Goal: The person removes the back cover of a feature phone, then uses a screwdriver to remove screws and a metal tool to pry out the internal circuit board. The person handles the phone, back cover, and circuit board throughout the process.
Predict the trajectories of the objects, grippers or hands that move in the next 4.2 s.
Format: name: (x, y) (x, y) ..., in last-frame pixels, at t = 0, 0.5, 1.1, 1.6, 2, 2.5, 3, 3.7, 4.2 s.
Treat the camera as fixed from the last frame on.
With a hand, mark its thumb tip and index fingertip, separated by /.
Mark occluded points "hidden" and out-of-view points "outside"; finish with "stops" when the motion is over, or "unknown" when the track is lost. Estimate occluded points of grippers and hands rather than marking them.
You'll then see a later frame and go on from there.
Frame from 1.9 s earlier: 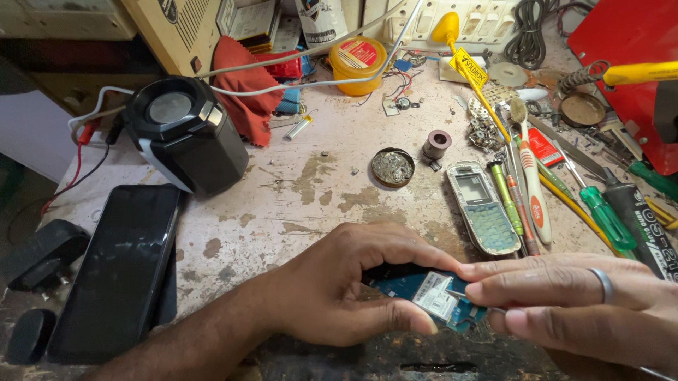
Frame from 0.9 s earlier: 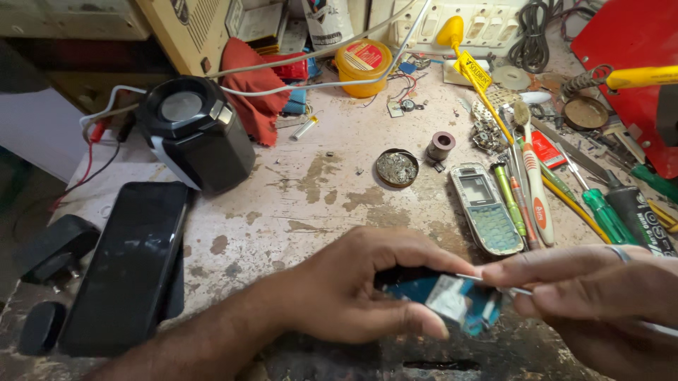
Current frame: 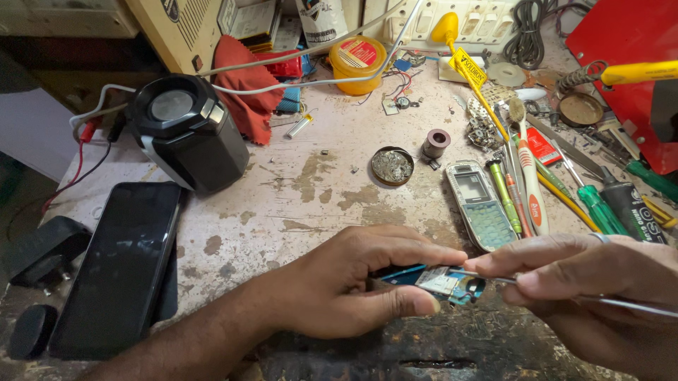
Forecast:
blue phone circuit board: (426, 279) (420, 278) (409, 276) (402, 275) (416, 284) (410, 247) (408, 253) (408, 248) (428, 247)
steel tweezers: (577, 296) (575, 314) (556, 331) (547, 339) (557, 314) (587, 283) (506, 296) (540, 253) (559, 274)
small metal shield cover with white label: (439, 280) (438, 277) (431, 273) (423, 267) (434, 273) (429, 248) (428, 257) (484, 210) (484, 208)
left hand: (431, 315)/(461, 261) (431, 314)/(459, 254) (432, 316)/(441, 251) (429, 300)/(433, 245) (433, 315)/(432, 242) (412, 283)/(412, 182) (417, 288)/(414, 165) (414, 281)/(411, 219) (419, 276)/(424, 157)
right hand: (519, 292)/(522, 270) (498, 304)/(515, 288) (477, 316)/(474, 298) (480, 325)/(465, 298) (483, 295)/(482, 276) (507, 238)/(505, 230) (448, 286)/(457, 267) (496, 225)/(511, 217) (475, 261)/(500, 251)

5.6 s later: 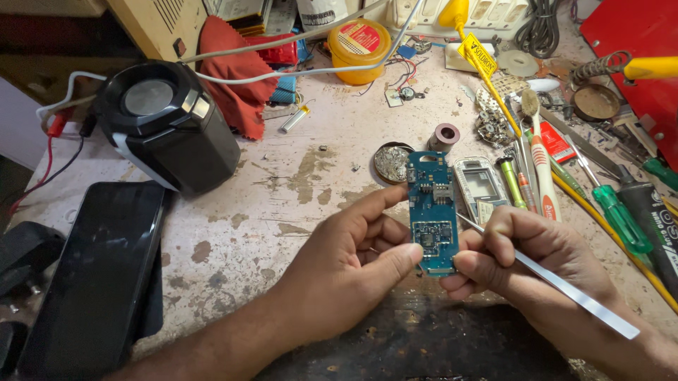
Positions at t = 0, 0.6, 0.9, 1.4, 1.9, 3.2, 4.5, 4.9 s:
blue phone circuit board: (432, 214) (429, 225) (428, 224) (428, 226) (424, 227) (403, 203) (408, 209) (419, 217)
steel tweezers: (551, 277) (551, 289) (553, 290) (549, 298) (546, 298) (534, 314) (472, 254) hidden
left hand: (417, 253)/(409, 192) (411, 247)/(410, 221) (409, 244)/(409, 216) (423, 255)/(420, 224) (417, 262)/(424, 235) (397, 225)/(403, 218) (401, 238)/(402, 206) (407, 247)/(404, 184)
right hand: (469, 263)/(498, 266) (468, 272)/(495, 275) (470, 272)/(496, 276) (466, 281)/(495, 285) (463, 284)/(492, 288) (469, 272)/(450, 222) (465, 272)/(465, 241) (442, 253)/(434, 194)

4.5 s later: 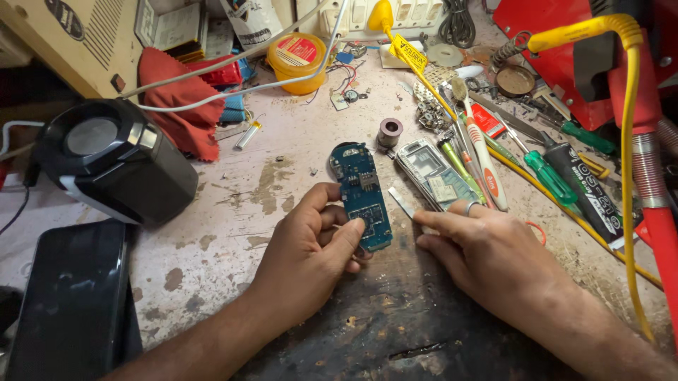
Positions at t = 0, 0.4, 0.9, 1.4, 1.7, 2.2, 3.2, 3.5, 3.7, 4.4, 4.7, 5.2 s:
blue phone circuit board: (362, 197) (373, 202) (380, 208) (380, 224) (379, 225) (376, 237) (377, 253) (378, 254) (379, 256) (381, 246) (380, 249) (389, 253)
left hand: (360, 223)/(358, 196) (366, 230)/(356, 176) (373, 230)/(377, 212) (359, 225)/(361, 179) (355, 229)/(360, 183) (346, 210)/(369, 216) (356, 221)/(374, 231) (356, 220)/(375, 223) (359, 224)/(375, 232) (358, 237)/(374, 216) (359, 225)/(369, 216) (384, 249)/(381, 200)
right hand: (422, 244)/(418, 217) (397, 229)/(383, 180) (397, 225)/(387, 198) (411, 228)/(390, 200) (409, 231)/(392, 197) (409, 242)/(391, 206) (406, 252)/(382, 198) (404, 260)/(381, 197) (406, 264)/(381, 198) (407, 247)/(388, 191) (397, 247)/(381, 185) (387, 264)/(374, 179)

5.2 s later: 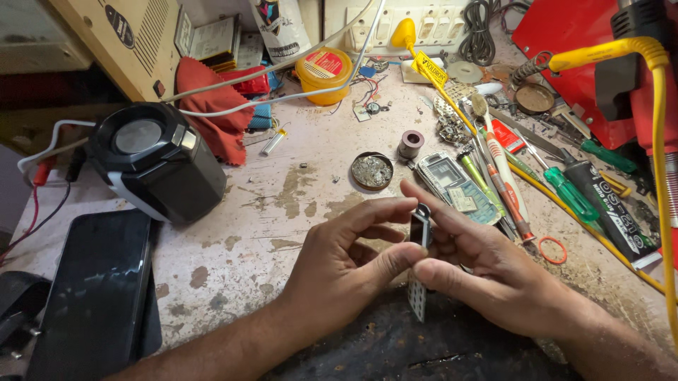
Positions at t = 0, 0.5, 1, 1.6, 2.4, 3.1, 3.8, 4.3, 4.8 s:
blue phone circuit board: (420, 259) (404, 261) (409, 257) (435, 229) (437, 244) (436, 239) (441, 242) (441, 242) (432, 227)
left hand: (415, 255)/(412, 207) (393, 231)/(408, 218) (400, 242)/(410, 216) (420, 254)/(425, 231) (427, 259)/(425, 239) (430, 257)/(430, 222) (426, 264)/(436, 221) (428, 264)/(436, 217) (405, 241)/(438, 210)
right hand: (418, 270)/(404, 187) (435, 236)/(417, 204) (445, 227)/(430, 208) (457, 222)/(448, 211) (461, 226)/(453, 217) (456, 222)/(449, 213) (454, 223)/(448, 214) (458, 221)/(451, 213) (460, 222)/(453, 215)

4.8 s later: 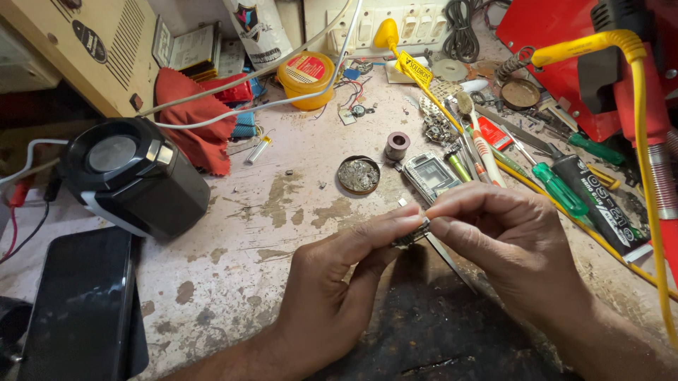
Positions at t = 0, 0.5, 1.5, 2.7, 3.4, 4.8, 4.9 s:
blue phone circuit board: (412, 235) (415, 231) (402, 237) (412, 251) (409, 236) (383, 225) (381, 229)
left hand: (384, 251)/(414, 219) (386, 251)/(416, 216) (406, 267)/(383, 192) (410, 282)/(408, 198) (410, 268)/(392, 177) (371, 234)/(368, 176) (372, 233)/(374, 189)
right hand: (441, 227)/(434, 220) (442, 227)/(436, 219) (422, 259)/(417, 227) (431, 275)/(452, 204) (426, 265)/(456, 188) (402, 267)/(420, 212) (400, 270)/(417, 216)

